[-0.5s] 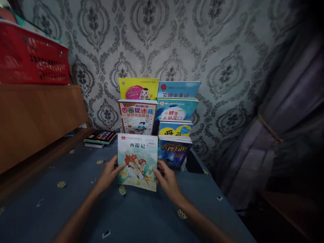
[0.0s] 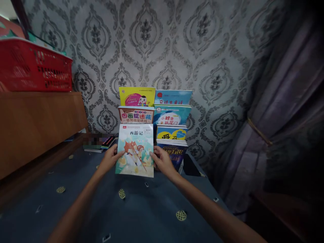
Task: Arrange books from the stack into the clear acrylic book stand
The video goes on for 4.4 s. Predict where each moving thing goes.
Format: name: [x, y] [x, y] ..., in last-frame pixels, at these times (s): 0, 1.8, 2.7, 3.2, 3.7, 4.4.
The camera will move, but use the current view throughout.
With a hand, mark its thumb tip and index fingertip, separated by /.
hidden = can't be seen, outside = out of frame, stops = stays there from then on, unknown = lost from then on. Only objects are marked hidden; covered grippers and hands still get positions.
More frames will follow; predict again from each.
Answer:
white and green illustrated book (西游记): [135, 150] [135, 116] [133, 114] [133, 113] [134, 117] [136, 123]
right hand: [149, 153]/[147, 151] [151, 121]/[149, 118] [149, 120]/[149, 121] [149, 119]/[147, 119] [150, 122]/[148, 121] [155, 120]/[152, 106]

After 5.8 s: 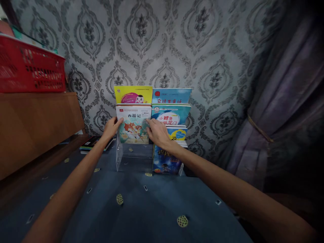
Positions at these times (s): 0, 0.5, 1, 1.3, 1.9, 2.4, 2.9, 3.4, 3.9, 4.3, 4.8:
red and black book bundle (民俗文化): [94, 143] [94, 143] [94, 143] [94, 143] [94, 143] [94, 143] [101, 144] [101, 148] [97, 160] [95, 171] [100, 183]
left hand: [122, 118]/[122, 120] [123, 119]/[122, 120] [122, 121]/[121, 121] [123, 121]/[122, 121] [110, 144]/[111, 143] [103, 155]/[101, 149] [106, 151]/[103, 144] [100, 156]/[102, 151] [91, 169]/[95, 163] [87, 178]/[91, 173] [86, 192]/[93, 184]
right hand: [148, 127]/[145, 121] [147, 126]/[145, 121] [149, 128]/[146, 122] [149, 128]/[145, 124] [133, 178]/[123, 174] [124, 201]/[118, 200] stops

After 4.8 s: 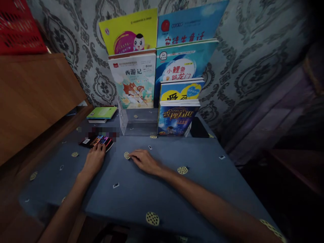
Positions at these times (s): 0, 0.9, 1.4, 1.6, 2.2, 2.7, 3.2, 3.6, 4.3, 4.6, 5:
red and black book bundle (民俗文化): [97, 142] [139, 162] [162, 165] [173, 166] [183, 166] [182, 164] [179, 171] [169, 182] [163, 187] [159, 182] [161, 188]
left hand: [100, 152]/[105, 146] [124, 162]/[125, 156] [129, 160]/[128, 154] [142, 165]/[141, 158] [157, 160]/[159, 155] [154, 159]/[154, 157] [154, 159]/[154, 157] [157, 159]/[158, 156] [167, 177]/[168, 174] [164, 171]/[167, 169] [160, 164]/[158, 161]
right hand: [132, 157]/[126, 157] [133, 156]/[130, 155] [150, 159]/[145, 158] [161, 158]/[156, 156] [162, 164]/[156, 153] [175, 156]/[171, 149] [178, 155]/[176, 156] [171, 167]/[177, 177] [168, 165]/[160, 162] [169, 162]/[162, 160] [169, 164]/[165, 161]

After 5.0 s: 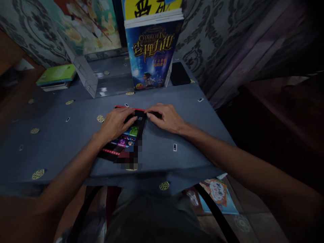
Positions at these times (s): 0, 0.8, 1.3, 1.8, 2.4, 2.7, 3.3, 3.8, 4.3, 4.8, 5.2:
red and black book bundle (民俗文化): [124, 132] [115, 132] [117, 130] [118, 135] [127, 122] [129, 123] [135, 121] [134, 122] [132, 120] [128, 124] [128, 124]
left hand: [137, 117]/[136, 117] [142, 123]/[137, 122] [143, 122]/[137, 122] [120, 126]/[120, 122] [126, 143]/[121, 128] [137, 151]/[135, 134] [138, 148]/[144, 138] [140, 149]/[144, 138] [141, 146]/[142, 138] stops
right hand: [147, 115]/[143, 115] [148, 109]/[143, 111] [150, 109]/[142, 111] [146, 121]/[139, 122] [143, 108]/[138, 108] [142, 113]/[137, 113] [142, 123]/[145, 132] [146, 131]/[145, 139] [146, 147]/[150, 151] [144, 130]/[141, 134] [141, 106]/[138, 107]

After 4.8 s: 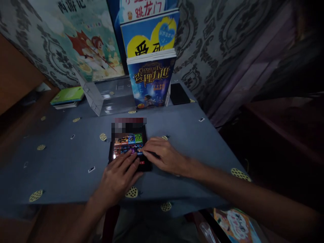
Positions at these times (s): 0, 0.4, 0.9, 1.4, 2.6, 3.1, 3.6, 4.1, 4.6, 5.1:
red and black book bundle (民俗文化): [129, 144] [129, 144] [129, 144] [129, 144] [129, 144] [129, 144] [129, 144] [128, 148] [136, 183] [133, 188]
left hand: [140, 170]/[141, 160] [140, 170]/[141, 160] [140, 169]/[140, 160] [139, 170]/[140, 160] [156, 224]/[167, 188] unknown
right hand: [144, 152]/[141, 155] [142, 125]/[139, 126] [131, 130]/[128, 129] [141, 133]/[135, 128] [148, 161]/[139, 152] [148, 160]/[138, 153] [147, 162]/[138, 154] [148, 169]/[139, 156] [174, 203]/[152, 195] [170, 194]/[154, 194]

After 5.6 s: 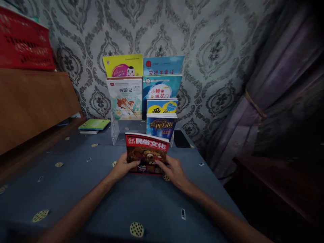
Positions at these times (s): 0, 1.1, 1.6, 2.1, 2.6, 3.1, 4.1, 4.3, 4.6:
red and black book bundle (民俗文化): [147, 155] [145, 151] [144, 150] [141, 147] [125, 134] [119, 111] [123, 109] [125, 111] [125, 112]
right hand: [155, 159]/[151, 154] [159, 158]/[150, 162] [155, 157]/[156, 170] [153, 153]/[150, 153] [135, 137]/[136, 142] [133, 116]/[129, 115] [135, 113]/[133, 112] [135, 115]/[135, 112] [137, 116]/[135, 112]

